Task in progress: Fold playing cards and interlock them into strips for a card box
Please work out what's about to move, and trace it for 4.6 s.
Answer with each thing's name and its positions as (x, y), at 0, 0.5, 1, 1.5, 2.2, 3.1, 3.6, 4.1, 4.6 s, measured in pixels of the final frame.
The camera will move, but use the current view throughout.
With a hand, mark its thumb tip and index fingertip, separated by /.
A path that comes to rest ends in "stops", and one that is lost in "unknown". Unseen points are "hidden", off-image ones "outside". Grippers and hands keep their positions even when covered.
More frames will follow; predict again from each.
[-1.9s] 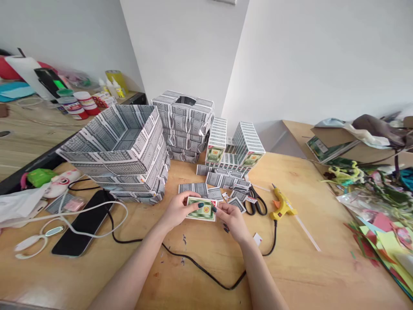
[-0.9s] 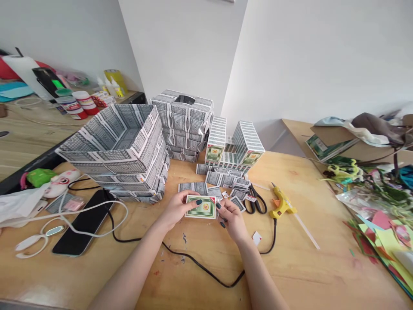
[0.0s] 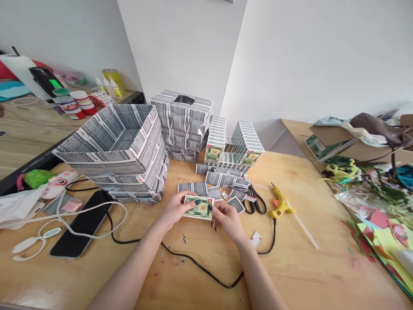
green playing card pack box: (199, 208) (199, 208) (206, 218) (205, 213) (207, 202) (206, 204) (207, 205) (209, 207) (210, 207)
left hand: (199, 203)/(198, 198) (197, 204)/(197, 197) (207, 204)/(209, 214) (204, 200)/(212, 207) (203, 204)/(199, 196) (203, 207)/(202, 200) (203, 207)/(205, 198) (204, 210)/(205, 199) (201, 212)/(205, 195)
right hand: (212, 208)/(212, 215) (216, 209)/(217, 217) (212, 218)/(211, 223) (212, 210)/(209, 207) (215, 208)/(214, 205) (209, 210)/(217, 214) (210, 211)/(215, 214) (214, 214)/(217, 213) (209, 211)/(215, 214)

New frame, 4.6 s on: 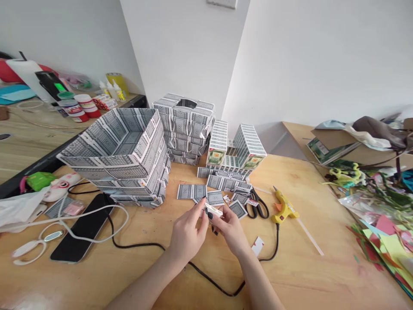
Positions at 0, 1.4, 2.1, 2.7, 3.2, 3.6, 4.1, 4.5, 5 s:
left hand: (204, 216)/(208, 199) (196, 208)/(204, 201) (203, 210)/(211, 204) (208, 208)/(214, 200) (210, 211)/(213, 204) (212, 216)/(211, 208) (208, 216)/(211, 210) (205, 215)/(212, 210) (206, 216)/(203, 206)
right hand: (211, 215)/(217, 219) (212, 215)/(223, 219) (216, 212)/(227, 220) (222, 209)/(230, 217) (223, 209)/(228, 218) (220, 207)/(221, 216) (219, 210)/(222, 215) (220, 210)/(216, 209) (221, 213)/(217, 212)

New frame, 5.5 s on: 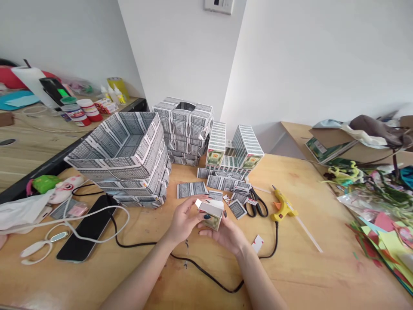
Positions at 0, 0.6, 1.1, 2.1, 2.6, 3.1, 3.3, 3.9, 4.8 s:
green playing card pack box: (211, 214) (221, 206) (210, 203) (217, 201) (224, 200) (243, 203) (230, 195) (213, 186) (222, 192)
deck of playing cards: hidden hidden hidden (189, 204) (189, 201) (188, 194) (192, 197) (193, 206) (185, 195)
single playing card: hidden hidden hidden hidden hidden hidden hidden (196, 222) (196, 245)
left hand: (207, 214)/(207, 203) (201, 201)/(206, 199) (200, 199)/(207, 199) (203, 205)/(202, 197) (195, 203)/(191, 190) (190, 197)/(184, 187) (193, 198)/(188, 188) (192, 193)/(190, 190) (189, 198)/(184, 187)
right hand: (222, 215)/(206, 214) (222, 214)/(229, 196) (213, 215)/(217, 189) (228, 200)/(225, 185) (235, 197)/(235, 186) (248, 197)/(246, 186) (244, 191)/(243, 179) (228, 176)/(226, 166) (234, 190)/(235, 189)

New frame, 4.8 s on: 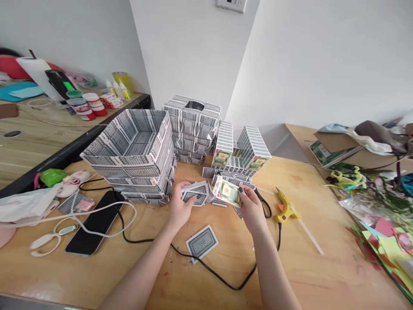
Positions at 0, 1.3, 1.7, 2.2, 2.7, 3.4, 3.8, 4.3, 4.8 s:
green playing card pack box: (228, 192) (227, 204) (222, 203) (229, 204) (229, 204) (229, 203) (230, 203) (241, 200) (235, 204)
deck of playing cards: (196, 194) (200, 200) (200, 193) (194, 173) (203, 177) stops
single playing card: (202, 243) (202, 243) (202, 243) (202, 243) (201, 243) (191, 174) (194, 169) hidden hidden
left hand: (195, 197)/(190, 186) (196, 206)/(199, 194) (195, 200)/(195, 194) (191, 175)/(193, 176) (200, 202)/(206, 197) (184, 179)/(187, 176) (198, 181)/(201, 179) (208, 207)/(208, 207) (204, 182)/(204, 184)
right hand: (240, 190)/(240, 189) (213, 214)/(203, 192) (219, 204)/(221, 188) (220, 216)/(214, 211) (206, 251)/(204, 233) (228, 209)/(234, 199) (229, 212)/(238, 199) (239, 208)/(245, 201) (232, 215)/(240, 197)

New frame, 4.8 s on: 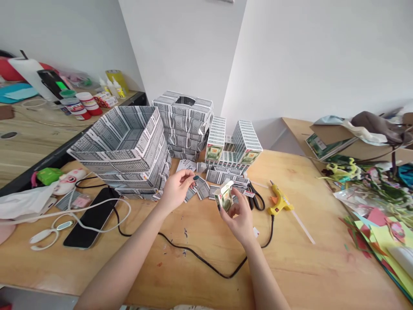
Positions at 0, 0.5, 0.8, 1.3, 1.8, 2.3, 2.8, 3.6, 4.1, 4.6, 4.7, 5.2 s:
green playing card pack box: (225, 197) (221, 204) (217, 204) (213, 210) (214, 208) (212, 208) (215, 205) (211, 212) (209, 213) (208, 214) (208, 215) (211, 220)
left hand: (195, 177)/(195, 178) (217, 191)/(216, 194) (214, 200)/(216, 204) (210, 212)/(211, 218) (206, 209)/(212, 216) (205, 198)/(212, 203) (209, 216)/(217, 193) (215, 223)/(216, 195) (214, 225)/(215, 199) (214, 226)/(216, 200) (216, 230)/(218, 203) (217, 233)/(219, 204)
right hand: (223, 208)/(232, 190) (216, 215)/(220, 198) (215, 217)/(220, 198) (210, 222)/(213, 199) (209, 222)/(217, 197) (210, 222)/(219, 195) (212, 221)/(220, 193) (220, 206)/(215, 196) (218, 208)/(214, 197) (215, 209)/(215, 195) (215, 210)/(216, 195) (216, 211)/(215, 203)

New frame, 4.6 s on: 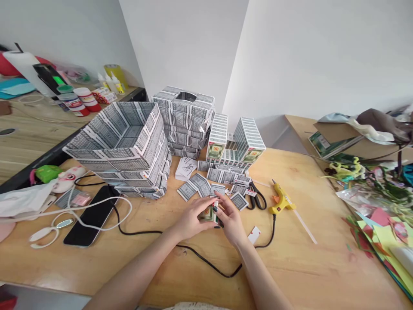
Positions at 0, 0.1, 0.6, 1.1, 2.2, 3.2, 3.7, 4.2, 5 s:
green playing card pack box: (209, 214) (209, 215) (212, 220) (209, 215) (244, 199) (245, 190) (248, 189) (259, 187) (209, 203)
open tray made of playing cards: (117, 137) (117, 137) (117, 137) (117, 137) (186, 212) (215, 244) stops
playing-card lid with rectangular opening: hidden hidden hidden hidden (132, 154) (131, 153) (154, 152) (206, 206) (205, 209)
left hand: (215, 226)/(217, 199) (217, 229)/(219, 202) (219, 233)/(221, 204) (214, 227)/(218, 198) (145, 221)/(138, 224) (149, 172)/(111, 155) (143, 189)/(120, 154) (172, 232)/(188, 194) (174, 235)/(188, 206)
right hand: (217, 208)/(216, 194) (217, 209)/(217, 195) (217, 210)/(216, 202) (212, 213)/(213, 201) (242, 198)/(243, 194) (253, 197)/(260, 189) (250, 196)/(255, 190) (267, 195)/(271, 187) (218, 183)/(219, 195)

